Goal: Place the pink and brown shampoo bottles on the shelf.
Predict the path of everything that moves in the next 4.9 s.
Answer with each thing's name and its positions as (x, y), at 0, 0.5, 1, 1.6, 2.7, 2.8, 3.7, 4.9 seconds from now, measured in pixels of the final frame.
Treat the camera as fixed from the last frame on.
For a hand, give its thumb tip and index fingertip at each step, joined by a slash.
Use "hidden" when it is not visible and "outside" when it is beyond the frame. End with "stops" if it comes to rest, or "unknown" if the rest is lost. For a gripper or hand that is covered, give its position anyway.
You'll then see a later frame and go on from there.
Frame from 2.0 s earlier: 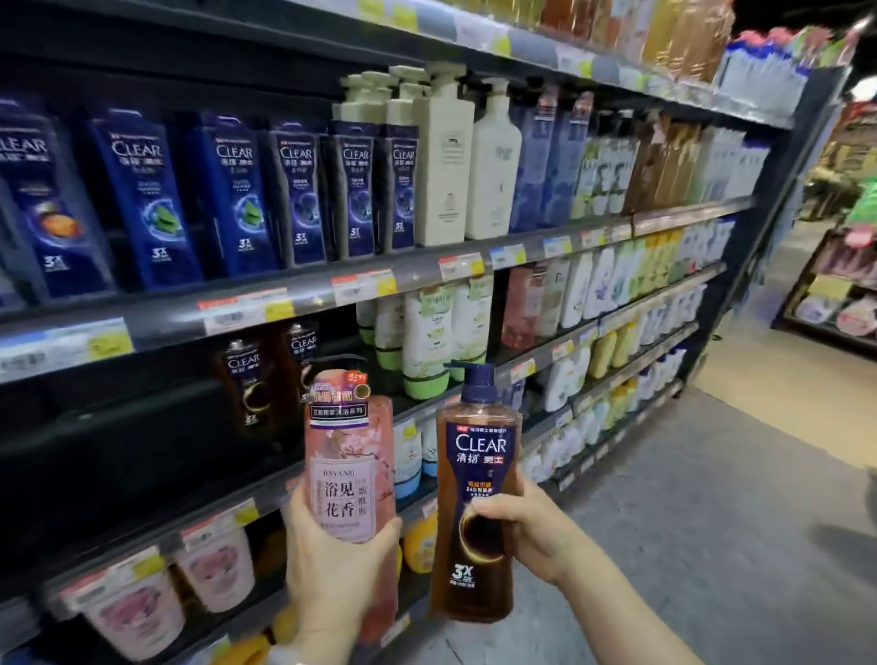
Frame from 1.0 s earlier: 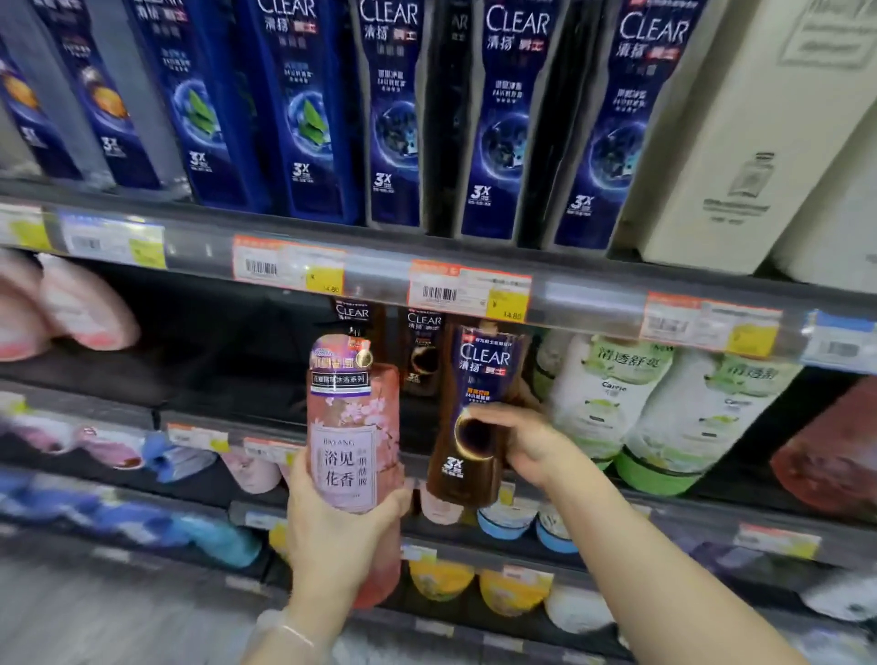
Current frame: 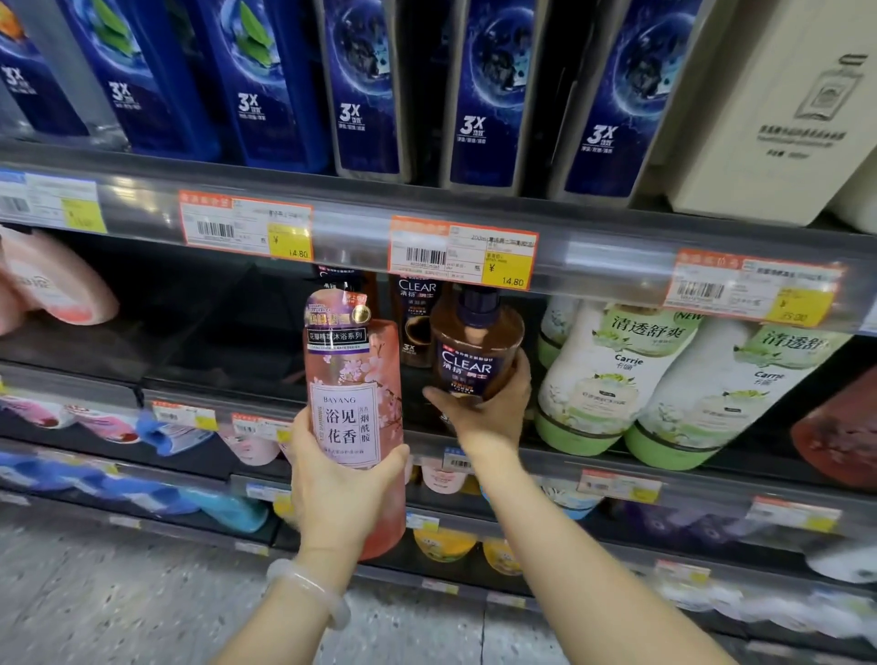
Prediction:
pink floral shampoo bottle: (355, 418) (367, 411) (361, 414) (371, 423) (871, 552) outside (790, 387) (790, 383)
brown CLEAR pump bottle: (473, 359) (478, 348) (498, 345) (496, 350) (487, 363) stops
left hand: (409, 449)/(325, 399) (421, 442)/(342, 395) (417, 447)/(331, 393) (425, 460)/(341, 400) outside/(826, 500) outside/(854, 477) (855, 420)/(770, 365) (842, 445)/(752, 387)
right hand: (423, 392)/(505, 348) (435, 386)/(496, 360) (456, 385)/(518, 356) (457, 410)/(519, 394) outside outside outside (834, 447)/outside

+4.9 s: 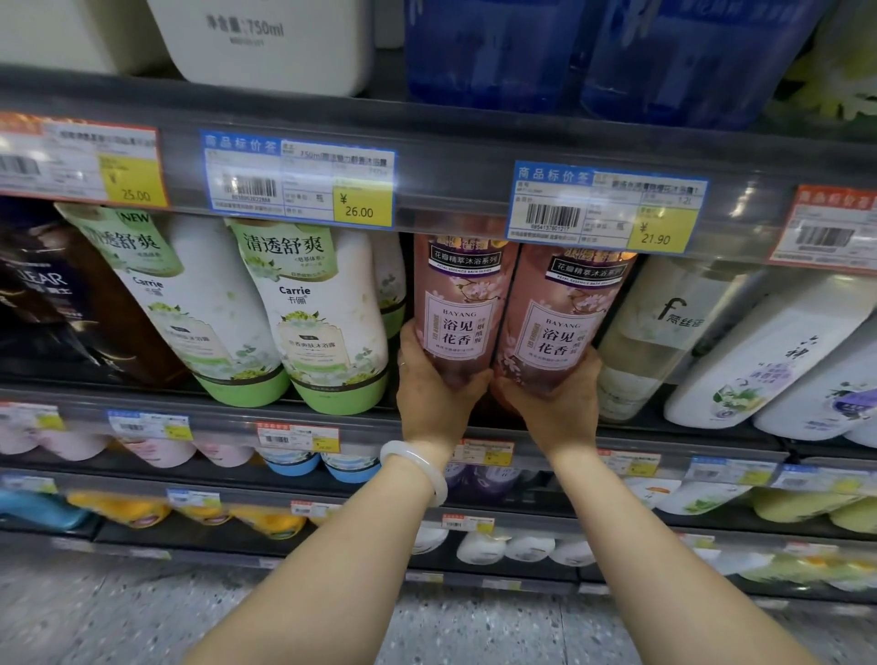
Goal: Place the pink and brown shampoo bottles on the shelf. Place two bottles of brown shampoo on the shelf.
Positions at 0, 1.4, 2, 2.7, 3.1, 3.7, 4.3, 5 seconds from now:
left hand: (494, 374)/(424, 322) (378, 438)/(342, 391) outside outside outside outside outside outside
right hand: (498, 378)/(568, 342) (416, 430)/(441, 395) outside/(2, 506) outside outside outside outside outside

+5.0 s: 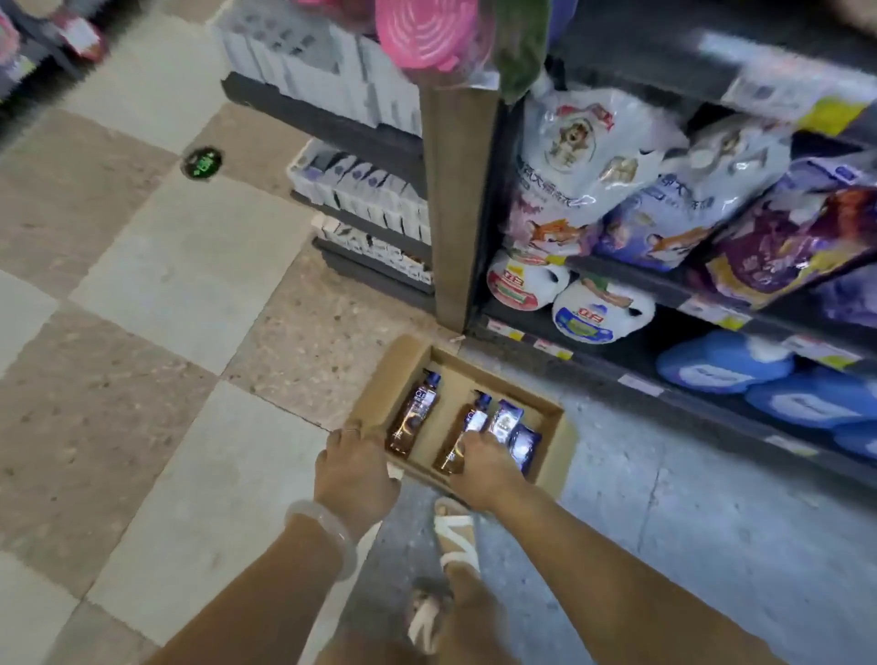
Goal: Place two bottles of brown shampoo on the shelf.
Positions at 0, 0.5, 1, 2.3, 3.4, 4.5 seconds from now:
brown CLEAR pump bottle: (412, 414) (412, 414) (419, 401) (531, 379) hidden hidden
brown CLEAR pump bottle: (463, 436) (463, 436) (465, 428) (593, 423) hidden hidden
left hand: (399, 472)/(382, 422) (406, 442)/(405, 411) (431, 433)/(415, 392) (550, 419)/(528, 363) unknown
right hand: (458, 475)/(466, 447) (444, 459)/(465, 444) (445, 430)/(485, 432) (551, 408)/(614, 421) unknown

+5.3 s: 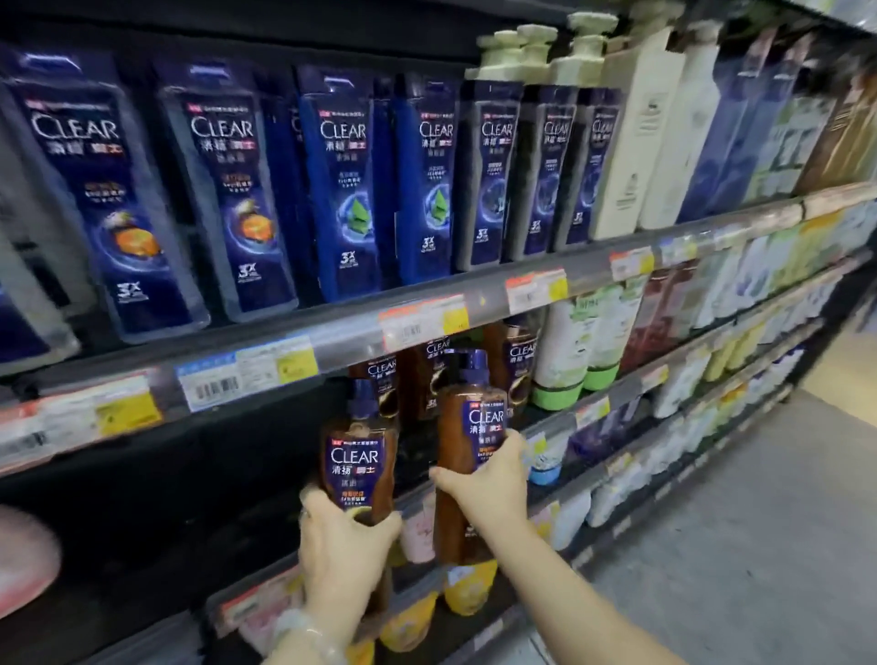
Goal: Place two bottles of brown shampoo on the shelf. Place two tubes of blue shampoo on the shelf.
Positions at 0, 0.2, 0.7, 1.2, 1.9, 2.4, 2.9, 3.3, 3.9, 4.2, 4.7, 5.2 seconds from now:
brown CLEAR pump bottle: (358, 494) (359, 475) (365, 466) (368, 462) (382, 408) (386, 415) (380, 419) (383, 417) (381, 417) (384, 413) (397, 423) (397, 423)
brown CLEAR pump bottle: (470, 459) (467, 407) (459, 386) (458, 387) (454, 389) (454, 390) (455, 389) (456, 388) (455, 389) (456, 388) (461, 391) hidden
left hand: (400, 516)/(329, 494) (401, 486)/(335, 477) (416, 466)/(340, 458) (420, 463)/(343, 457) (423, 406)/(358, 398) (426, 416)/(363, 405) (426, 448)/(373, 440) (426, 449)/(374, 440) (429, 450)/(370, 439) (433, 462)/(358, 442) (424, 490)/(345, 461) outside
right hand: (432, 468)/(487, 433) (433, 423)/(482, 381) (428, 408)/(466, 369) (427, 423)/(464, 375) (437, 433)/(460, 396) (439, 438)/(462, 402) (439, 437)/(465, 404) (439, 438)/(468, 405) (440, 441)/(466, 403) (451, 447)/(477, 403) (439, 474)/(460, 425) outside

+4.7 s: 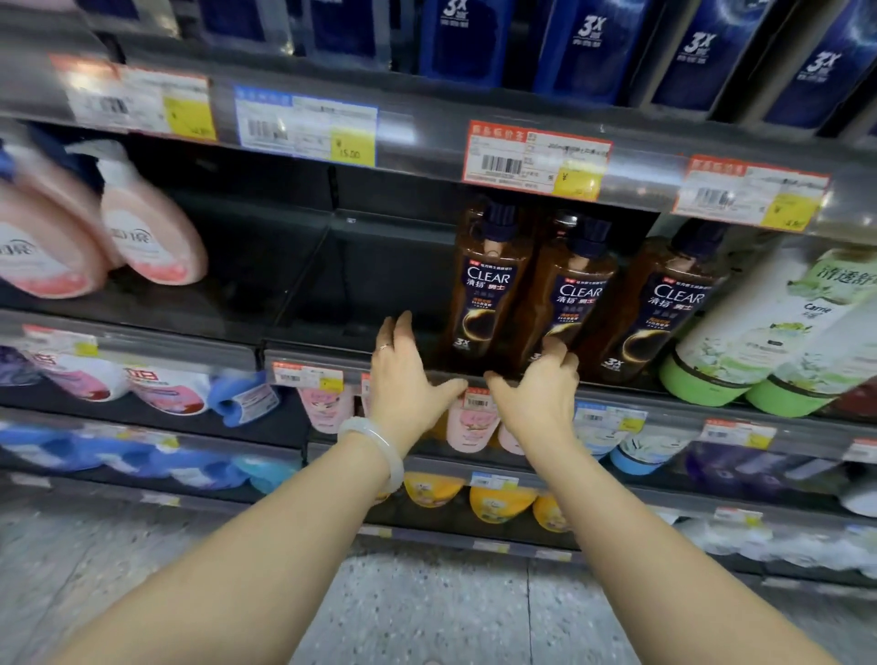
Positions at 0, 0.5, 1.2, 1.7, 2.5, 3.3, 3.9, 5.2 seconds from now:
left hand: (464, 374)/(406, 304) (26, 519)/outside outside outside outside outside outside outside
right hand: (490, 371)/(543, 339) (6, 486)/(79, 423) outside outside outside outside outside unknown

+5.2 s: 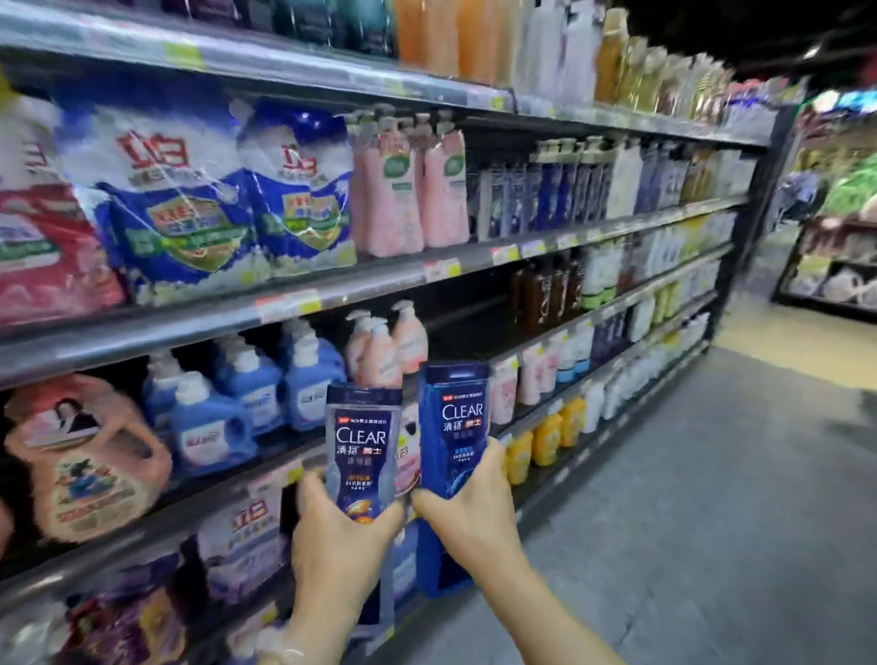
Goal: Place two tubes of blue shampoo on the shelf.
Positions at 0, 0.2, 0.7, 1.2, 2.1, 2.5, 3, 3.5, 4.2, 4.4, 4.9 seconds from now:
grey-blue CLEAR tube with orange emblem: (362, 500) (478, 464) (570, 371) (523, 329) (477, 319) stops
blue CLEAR tube with green leaf emblem: (452, 473) (568, 438) (624, 368) (571, 327) (498, 308) stops
left hand: (409, 490)/(348, 480) (518, 457)/(462, 436) (594, 369)/(558, 359) (538, 329)/(515, 322) (486, 318)/(468, 318) (488, 316)/(466, 316) (485, 313)/(460, 312) (494, 330)/(466, 324) stops
right hand: (412, 490)/(457, 444) (537, 451)/(570, 412) (602, 376)/(626, 352) (556, 332)/(573, 317) (489, 310)/(496, 297) (490, 318)/(497, 302) (493, 326)/(498, 308) (495, 331)/(500, 313) stops

